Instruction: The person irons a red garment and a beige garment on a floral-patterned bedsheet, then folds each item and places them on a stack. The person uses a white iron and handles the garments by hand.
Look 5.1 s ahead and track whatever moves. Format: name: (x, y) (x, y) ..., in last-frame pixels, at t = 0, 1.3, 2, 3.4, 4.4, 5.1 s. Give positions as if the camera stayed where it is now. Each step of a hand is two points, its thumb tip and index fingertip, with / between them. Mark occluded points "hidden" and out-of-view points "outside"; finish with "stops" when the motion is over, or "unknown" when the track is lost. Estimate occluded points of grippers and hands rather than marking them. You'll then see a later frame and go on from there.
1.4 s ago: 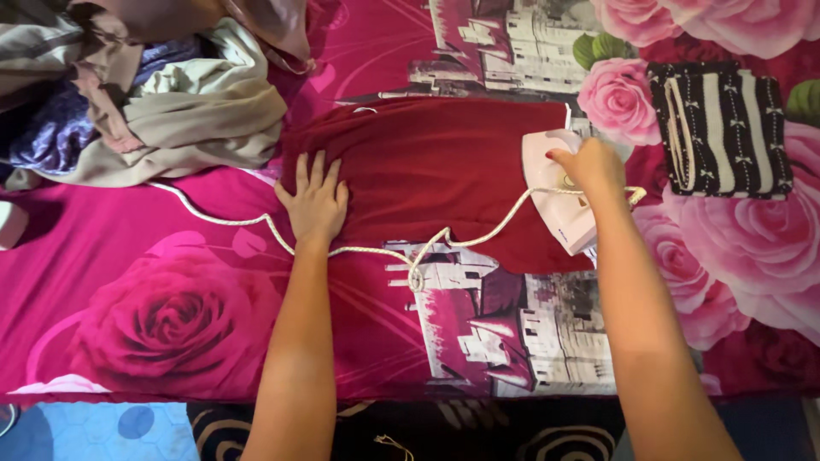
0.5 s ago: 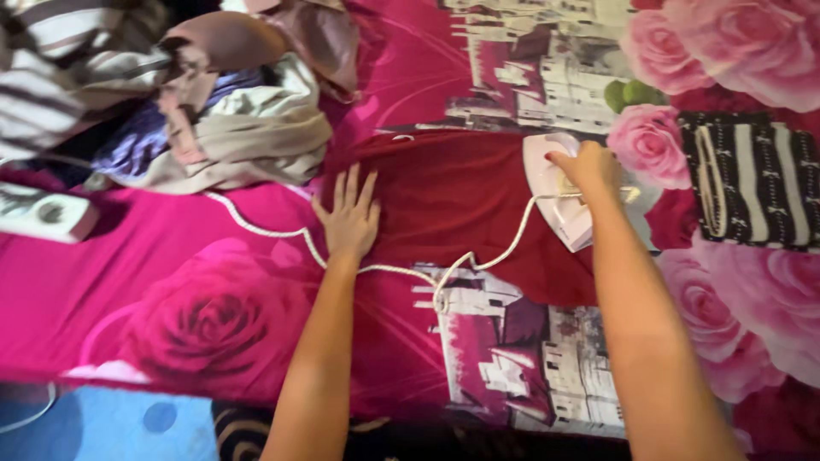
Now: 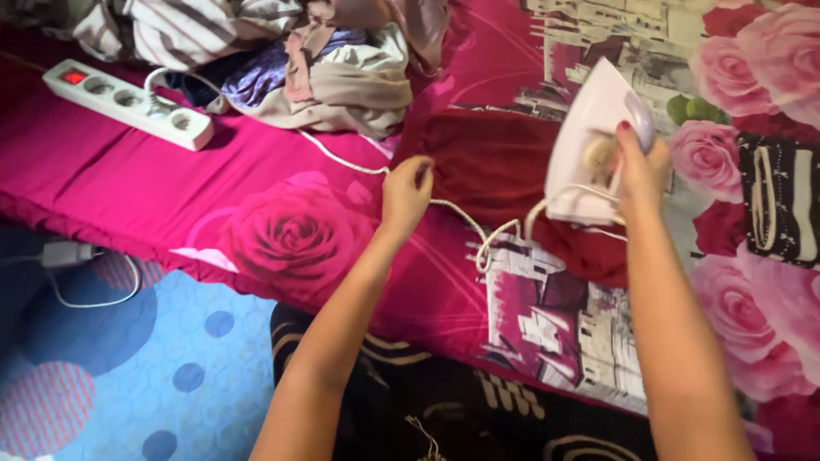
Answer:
white iron: (598, 143) (264, 116) (233, 126) (249, 117) (268, 107) (270, 112)
red shorts with white trim: (506, 173) (525, 181) (525, 192) (514, 190) (514, 186) (507, 191)
left hand: (430, 170)/(431, 162) (309, 167)/(305, 135) (299, 156)/(283, 141) (289, 159)/(279, 147) (277, 146)/(255, 138) (354, 145)/(335, 125)
right hand: (623, 127)/(626, 134) (566, 210)/(565, 199) (646, 278)/(653, 272) (616, 233)/(616, 228) (628, 228)/(627, 226) (613, 221)/(611, 225)

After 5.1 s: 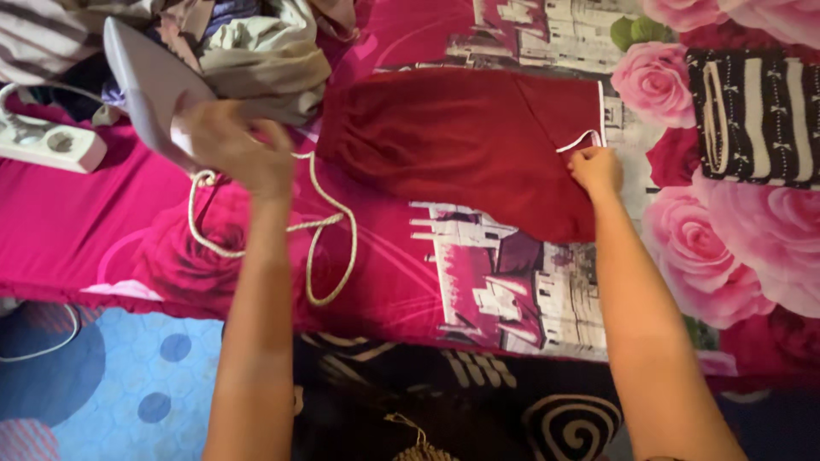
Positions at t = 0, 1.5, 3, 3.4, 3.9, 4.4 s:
white iron: (160, 100) (180, 111) stops
red shorts with white trim: (464, 141) (473, 158) outside (528, 115) (518, 150) (509, 145)
left hand: (264, 123)/(232, 104) (369, 101)/(372, 88) outside (377, 126)/(390, 120) (361, 175)/(369, 175) (423, 194)/(425, 190)
right hand: (576, 155)/(575, 160) (578, 109)/(579, 90) outside (651, 194)/(648, 182) (661, 247)/(650, 235) (628, 248)/(618, 228)

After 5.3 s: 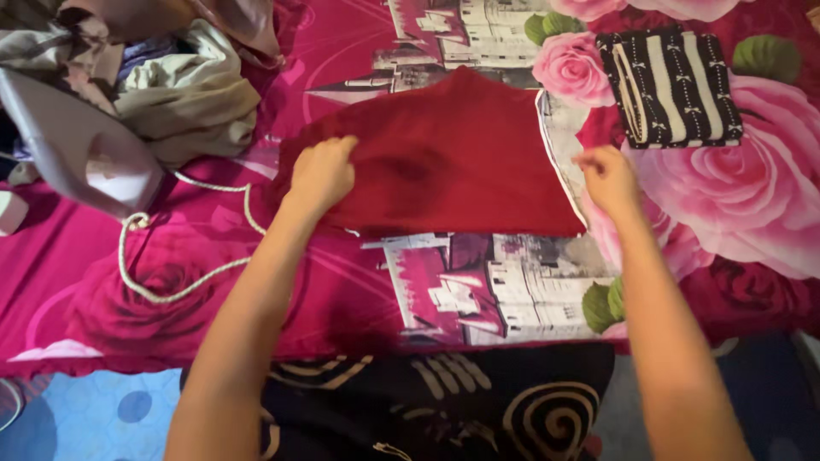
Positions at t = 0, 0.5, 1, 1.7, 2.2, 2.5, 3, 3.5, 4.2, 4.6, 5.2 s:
red shorts with white trim: (429, 160) (433, 180) (434, 178) (434, 185) (435, 190) (424, 193) stops
left hand: (347, 167)/(357, 148) (410, 161)/(404, 134) (350, 132)/(353, 114) (340, 166)/(348, 155) (334, 181)/(348, 170) (348, 190)/(360, 177) (337, 180)/(341, 174) (396, 169)/(407, 147) (309, 147)/(298, 139) (299, 184)/(285, 179) (305, 170)/(297, 170)
right hand: (580, 169)/(568, 159) (483, 146)/(492, 120) (518, 123)/(511, 87) (541, 179)/(533, 165) (561, 183)/(548, 178) (508, 170)/(495, 146) (483, 209)/(480, 193) (505, 159)/(500, 143) (499, 143)/(511, 119) (408, 194)/(414, 164) (444, 159)/(435, 148)

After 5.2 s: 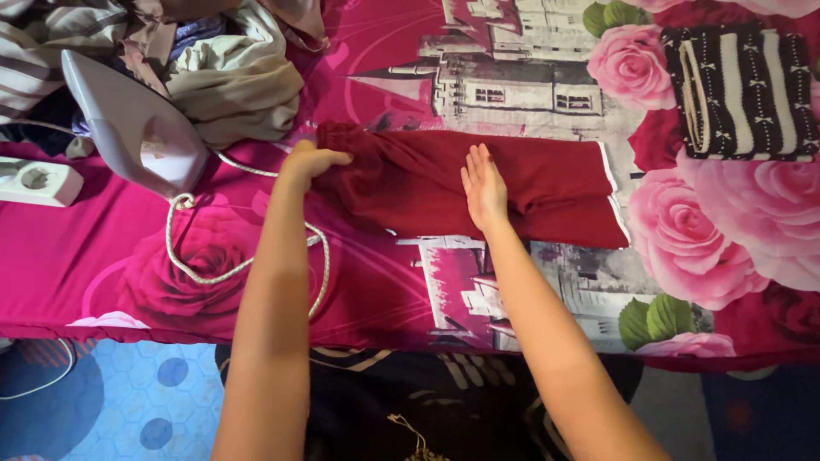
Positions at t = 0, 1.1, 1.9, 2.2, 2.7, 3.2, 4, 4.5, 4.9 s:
red shorts with white trim: (461, 186) (532, 188) (528, 188) (526, 189) (527, 186) (522, 189) (518, 133) (565, 139) (726, 72)
left hand: (348, 158)/(338, 156) (535, 124)/(520, 117) (475, 137)/(471, 128) (479, 144)/(472, 136) (502, 136)/(501, 128) (493, 144)/(493, 136) (483, 129)/(480, 126) (522, 124)/(534, 113) (669, 54)/(672, 16)
right hand: (489, 154)/(479, 141) (563, 164)/(576, 169) (600, 167)/(604, 146) (565, 152)/(566, 139) (587, 173)/(612, 181) (571, 178)/(587, 163) (534, 162)/(561, 186) (605, 140)/(599, 131) (766, 52)/(749, 45)

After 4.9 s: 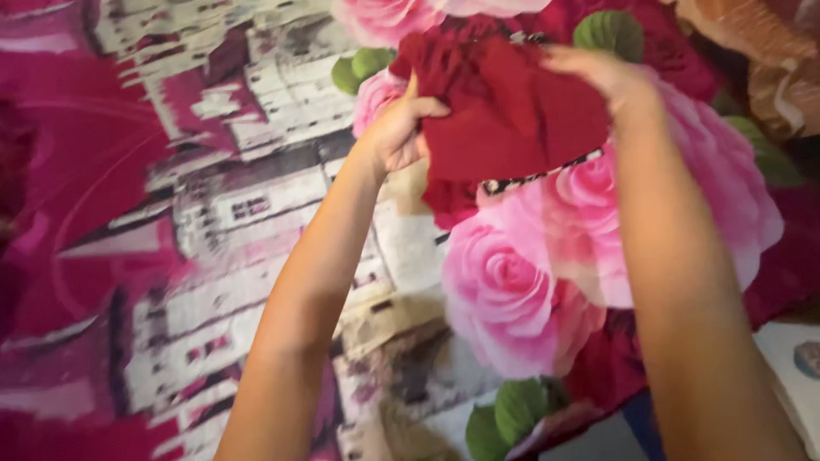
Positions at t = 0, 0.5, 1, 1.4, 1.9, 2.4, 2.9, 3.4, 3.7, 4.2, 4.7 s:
red shorts with white trim: (506, 109) (523, 93) (525, 90) (519, 94) (534, 94) (525, 149) stops
beige garment: outside outside outside outside outside outside outside outside outside (128, 322) (265, 349)
left hand: (439, 111)/(432, 60) (494, 148)/(457, 104) (487, 136)/(480, 69) (499, 163)/(470, 101) (499, 179)/(460, 123) (283, 238)/(253, 214) (85, 287)/(9, 275) (52, 282)/(63, 291) (104, 245)/(113, 254) (382, 196)/(384, 198) (187, 303)/(162, 275)
right hand: (544, 65)/(531, 54) (583, 87)/(576, 85) (556, 61)/(561, 25) (578, 95)/(585, 63) (610, 108)/(624, 84) (573, 176)/(573, 167) (409, 261)/(407, 253) (415, 270)/(414, 260) (410, 266)/(408, 255) (401, 264)/(403, 244) (450, 187)/(445, 156)

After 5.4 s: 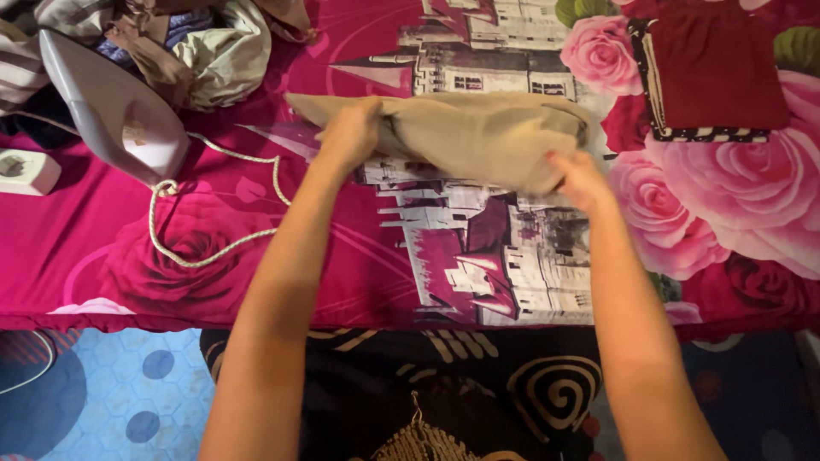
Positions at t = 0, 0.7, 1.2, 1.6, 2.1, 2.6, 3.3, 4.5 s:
beige garment: (468, 138) (453, 145) (474, 126) (449, 148) (457, 146) (465, 138) (490, 134) (490, 164)
left hand: (381, 117)/(380, 112) (360, 106)/(364, 100) (331, 95)/(338, 89) (334, 129)/(334, 115) (362, 171)/(360, 151) (363, 175)/(357, 164) (367, 73)/(375, 67) (390, 157)/(399, 147)
right hand: (556, 156)/(552, 155) (551, 149)/(573, 119) (611, 71)/(609, 60) (608, 114)/(605, 103) (610, 113)/(608, 114) (650, 67)/(635, 61) (701, 139)/(709, 131) (478, 247)/(473, 232)

